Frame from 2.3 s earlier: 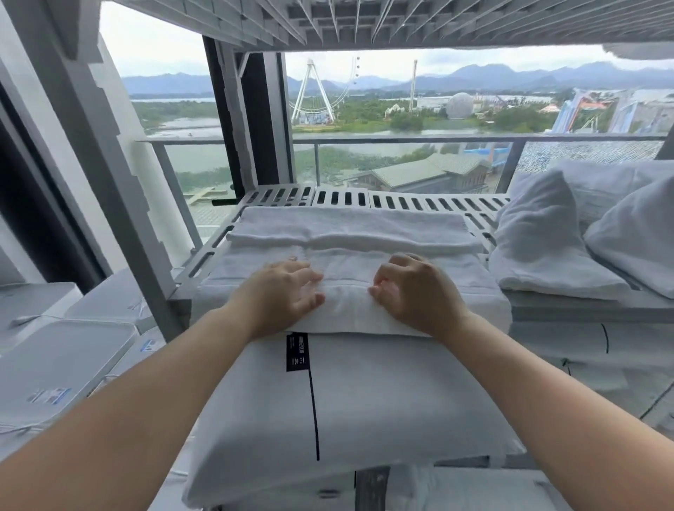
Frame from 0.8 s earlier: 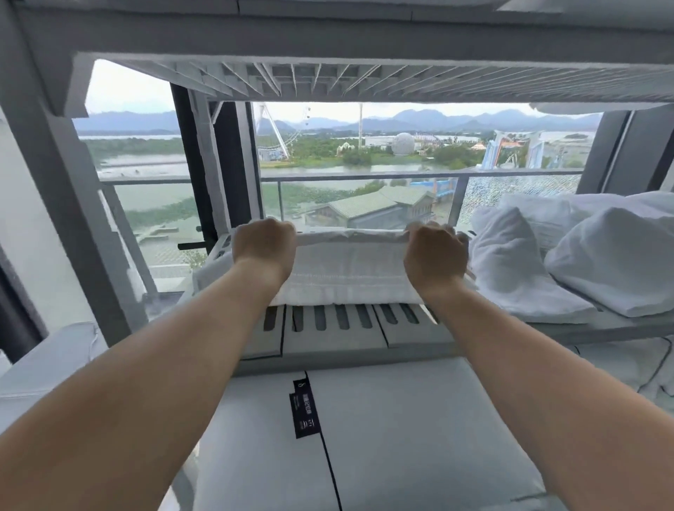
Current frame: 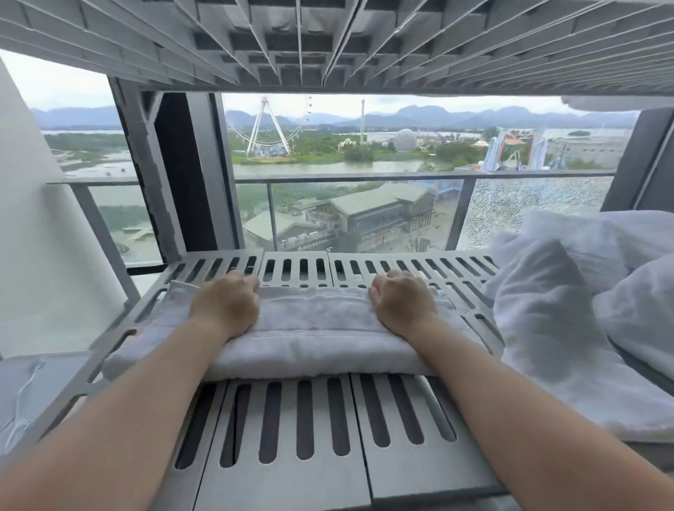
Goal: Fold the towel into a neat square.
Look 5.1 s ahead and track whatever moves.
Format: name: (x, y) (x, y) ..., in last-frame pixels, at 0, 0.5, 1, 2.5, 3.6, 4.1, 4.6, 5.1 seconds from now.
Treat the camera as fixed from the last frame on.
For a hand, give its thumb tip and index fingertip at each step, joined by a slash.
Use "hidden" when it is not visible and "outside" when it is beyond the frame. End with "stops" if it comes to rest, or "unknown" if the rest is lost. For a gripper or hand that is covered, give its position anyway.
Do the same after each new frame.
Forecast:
white hand towel: (307, 331) (296, 331) (319, 338) (242, 344) (148, 336) (150, 346) (172, 353) (224, 366)
left hand: (246, 291)/(251, 302) (251, 277)/(282, 266) (354, 311)/(348, 290) (227, 285)/(224, 283) (199, 255)/(213, 270) (213, 287)/(215, 297) (222, 279)/(215, 294) (286, 304)/(275, 288)
right hand: (374, 286)/(381, 291) (405, 280)/(431, 290) (407, 280)/(438, 285) (276, 238)/(282, 245) (159, 338)/(153, 348) (197, 322)/(237, 289) (295, 299)/(340, 289) (313, 323)/(350, 302)

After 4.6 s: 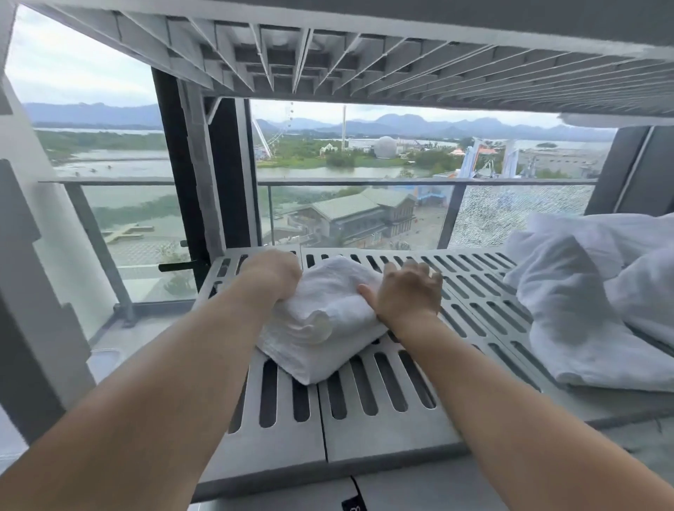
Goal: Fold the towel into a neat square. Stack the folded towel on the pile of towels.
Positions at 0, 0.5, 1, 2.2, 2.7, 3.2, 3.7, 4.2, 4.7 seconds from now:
white hand towel: (324, 316) (358, 317) (495, 282) (642, 180) (587, 214) (586, 215) stops
white hand towel: (579, 316) (579, 316) (579, 316) (579, 316) (579, 316) (579, 316) (579, 316) (555, 332) (569, 343)
left hand: (290, 268)/(283, 282) (353, 289)/(335, 277) (487, 257)/(455, 219) (632, 167)/(630, 144) (555, 216)/(558, 213) (553, 214)/(555, 214) (549, 208)/(538, 218) (538, 256)/(532, 275) (527, 265)/(499, 261)
right hand: (358, 286)/(393, 277) (379, 305)/(403, 289) (522, 277)/(554, 230) (664, 181)/(672, 167) (596, 220)/(600, 222) (597, 219)/(614, 208) (628, 204)/(633, 216) (565, 264)/(566, 276) (556, 261)/(550, 262)

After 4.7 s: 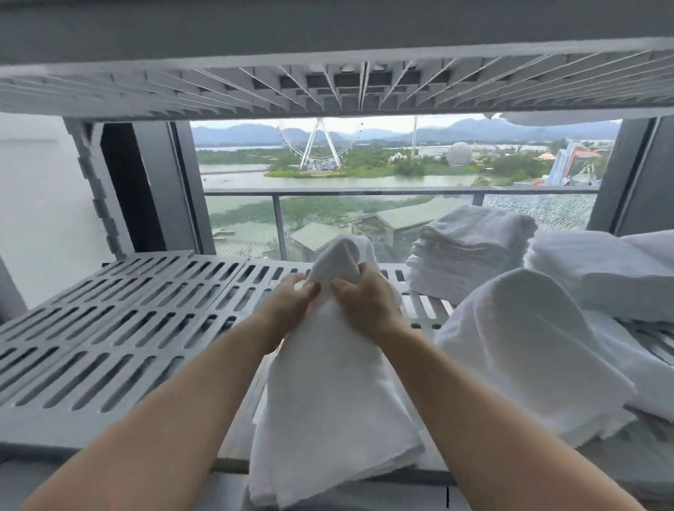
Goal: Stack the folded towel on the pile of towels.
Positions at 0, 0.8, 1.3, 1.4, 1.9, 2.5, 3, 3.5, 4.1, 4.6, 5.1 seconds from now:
white hand towel: (332, 374) (263, 353) (266, 359) (261, 356) (236, 362) (203, 290) (224, 294) (214, 299) (208, 303) (221, 268) (218, 270)
left hand: (318, 283)/(311, 278) (224, 292)/(228, 279) (238, 300)/(238, 297) (237, 298)/(239, 301) (227, 302)/(229, 312) (209, 294)/(212, 274) (203, 277)/(203, 266) (191, 277)/(179, 278) (176, 314)/(176, 300) (175, 254)/(178, 253) (161, 283)/(179, 282)
right hand: (337, 281)/(347, 281) (285, 288)/(286, 295) (294, 286)/(286, 295) (294, 283)/(285, 292) (271, 285)/(270, 300) (251, 278)/(253, 294) (255, 274)/(252, 255) (250, 281)/(263, 274) (232, 321)/(245, 303) (252, 260)/(260, 256) (260, 300)/(260, 298)

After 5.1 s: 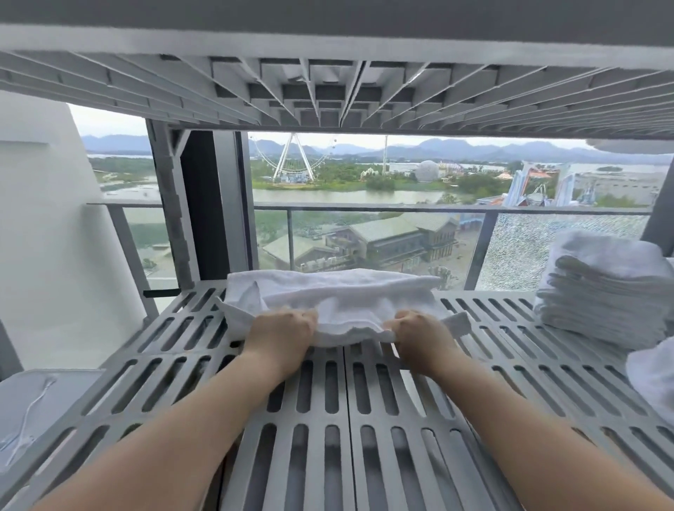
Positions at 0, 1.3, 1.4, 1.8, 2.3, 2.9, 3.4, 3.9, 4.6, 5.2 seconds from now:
white hand towel: (342, 306) (344, 306) (344, 300) (346, 305) (349, 333) (359, 378) (345, 403) (374, 406) (352, 391) (356, 392)
left hand: (289, 325)/(306, 322) (299, 331)/(320, 315) (302, 320)/(321, 307) (297, 325)/(320, 316) (281, 369)/(313, 365) (260, 442)/(290, 450) (245, 496)/(277, 510) (399, 378)/(379, 389) (461, 386)/(417, 360) (337, 332)/(291, 319)
right hand: (398, 342)/(393, 338) (405, 332)/(387, 330) (400, 326)/(384, 322) (412, 326)/(391, 320) (454, 389)/(441, 393) (462, 466)/(477, 467) outside/(487, 508) (490, 369)/(476, 387) (421, 310)/(416, 305) (429, 309)/(431, 314)

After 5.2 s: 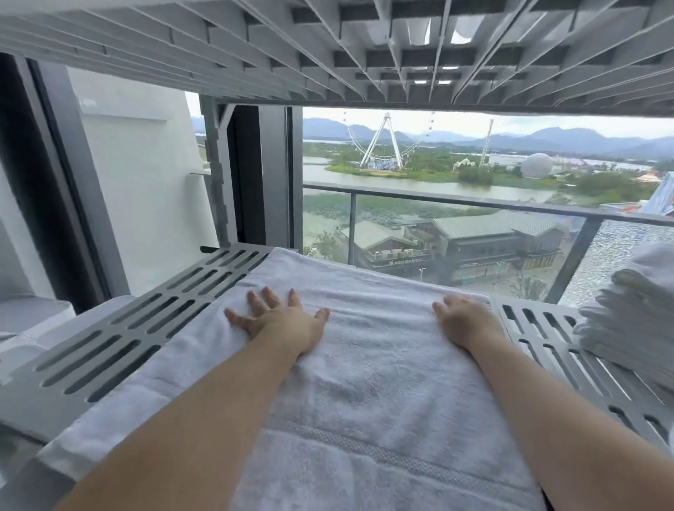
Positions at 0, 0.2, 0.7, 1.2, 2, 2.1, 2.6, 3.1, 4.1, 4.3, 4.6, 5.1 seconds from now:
white hand towel: (342, 369) (342, 370) (348, 373) (349, 356) (355, 339) (355, 339) (353, 333) (331, 384) (327, 416) (327, 416) (326, 417) (331, 403)
left hand: (326, 306)/(290, 287) (288, 302)/(250, 282) (334, 307)/(327, 284) (340, 282)/(324, 266) (333, 266)/(329, 262) (328, 264)/(328, 259) (314, 254)/(311, 259) (286, 270)/(281, 271) (229, 341)/(235, 350) (227, 342)/(235, 350) (224, 335)/(237, 348) (335, 329)/(346, 312)
right hand: (440, 305)/(446, 312) (437, 309)/(439, 309) (437, 321)/(442, 316) (382, 300)/(399, 289) (419, 286)/(415, 283) (422, 284)/(418, 286) (420, 280)/(421, 280) (443, 308)/(444, 302) (491, 398)/(475, 398) (492, 403)/(476, 401) (496, 401)/(472, 407) (359, 322)/(364, 314)

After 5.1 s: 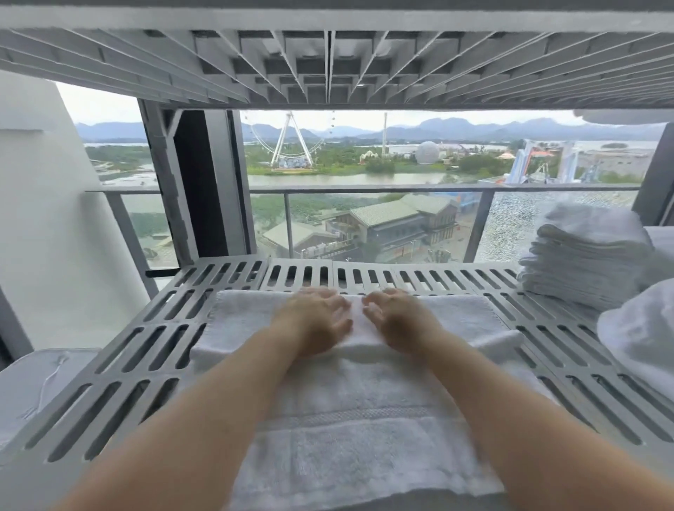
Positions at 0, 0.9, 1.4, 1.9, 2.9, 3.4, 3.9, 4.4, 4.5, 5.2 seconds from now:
white hand towel: (358, 385) (361, 401) (378, 438) (358, 425) (359, 333) (355, 338) (348, 339) (353, 337) (352, 335) (346, 337)
left hand: (351, 317)/(350, 300) (379, 401)/(364, 358) outside/(332, 468) outside/(313, 489) (264, 294)/(277, 299) (287, 296)/(287, 301) (285, 295)/(285, 299) (293, 294)/(287, 299) (296, 293)/(288, 298) (463, 312)/(446, 301)
right hand: (368, 306)/(366, 299) (412, 386)/(416, 382) outside/(447, 479) outside/(449, 475) (445, 288)/(430, 280) (412, 292)/(421, 301) (402, 295)/(415, 304) (418, 272)/(454, 288) (416, 280)/(448, 292) (468, 280)/(481, 289)

